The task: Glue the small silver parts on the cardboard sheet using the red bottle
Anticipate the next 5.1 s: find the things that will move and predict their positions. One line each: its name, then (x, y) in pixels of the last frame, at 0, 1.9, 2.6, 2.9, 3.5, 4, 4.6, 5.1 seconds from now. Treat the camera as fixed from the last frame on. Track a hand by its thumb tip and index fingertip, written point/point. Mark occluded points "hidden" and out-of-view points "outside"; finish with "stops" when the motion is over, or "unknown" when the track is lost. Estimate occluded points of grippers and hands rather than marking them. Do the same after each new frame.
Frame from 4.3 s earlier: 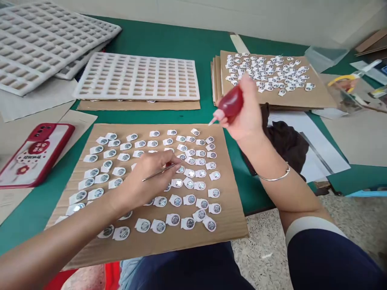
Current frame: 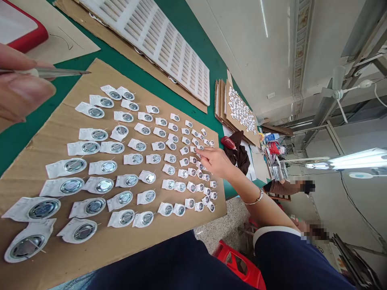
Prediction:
red glue bottle: (229, 143) (229, 141) (260, 136) (253, 139) (254, 139) (254, 139) (231, 145) (230, 146)
metal tweezers: hidden (185, 136) (199, 146) (199, 143) (200, 147) (200, 148) (199, 142) (201, 140)
right hand: (204, 156)/(194, 150) (230, 146)/(231, 143) (262, 135)/(256, 132) (247, 138)/(252, 136) (251, 138)/(254, 137) (251, 138)/(254, 137) (231, 144)/(238, 140) (204, 151)/(202, 151)

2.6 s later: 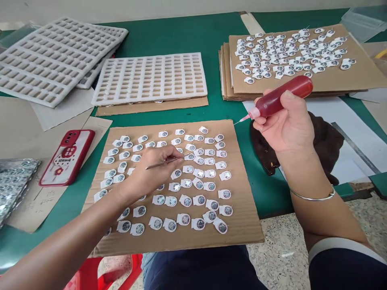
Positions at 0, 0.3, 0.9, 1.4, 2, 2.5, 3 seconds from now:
red glue bottle: (281, 97) (289, 101) (294, 100) (294, 100) (259, 126) stops
metal tweezers: (163, 164) (161, 161) (169, 162) (171, 163) (171, 156) stops
left hand: (182, 160)/(183, 160) (180, 158)/(180, 155) (184, 161)/(185, 160) (185, 161)/(186, 160) (179, 161)/(182, 163) (174, 161)/(179, 163) (172, 161)/(177, 164)
right hand: (281, 93)/(266, 95) (266, 110)/(283, 97) (274, 105)/(292, 96) (272, 107)/(291, 95) (248, 128)/(263, 115) (194, 158)/(195, 158) (193, 152)/(197, 153)

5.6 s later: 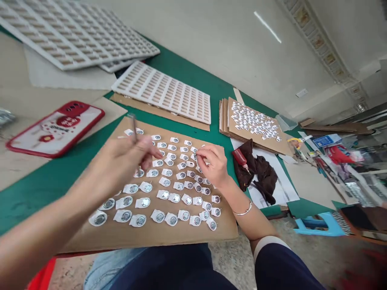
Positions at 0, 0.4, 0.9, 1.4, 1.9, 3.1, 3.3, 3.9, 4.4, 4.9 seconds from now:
metal tweezers: (134, 130) (194, 149) (190, 151) (191, 153) (190, 152) (192, 153) (193, 153) (189, 153) stops
left hand: (148, 139)/(150, 152) (206, 163)/(203, 154) (201, 164)/(199, 156) (201, 164)/(199, 159) (200, 166)/(197, 160) (206, 167)/(203, 161) (206, 167)/(204, 163) (202, 167)/(196, 160) stops
right hand: (201, 157)/(196, 155) (209, 161)/(204, 159) (209, 160)/(203, 161) (209, 161)/(203, 161) (208, 161)/(201, 160) (208, 159)/(202, 158) (207, 158)/(201, 160) (204, 162)/(199, 159) (202, 164)/(198, 165) (202, 164)/(199, 160)

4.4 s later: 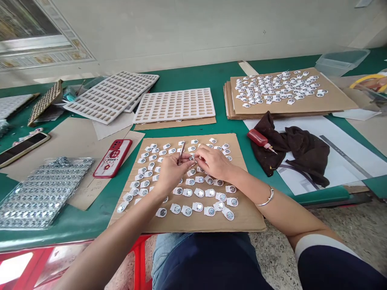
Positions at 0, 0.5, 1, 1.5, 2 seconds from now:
right hand: (198, 158)/(196, 160) (198, 158)/(196, 155) (197, 159)/(195, 162) (200, 158)/(189, 155) (198, 158)/(191, 156)

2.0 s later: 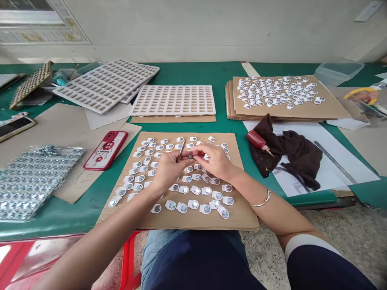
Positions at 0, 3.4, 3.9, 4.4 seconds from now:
right hand: (197, 156)/(190, 153) (198, 156)/(196, 158) stops

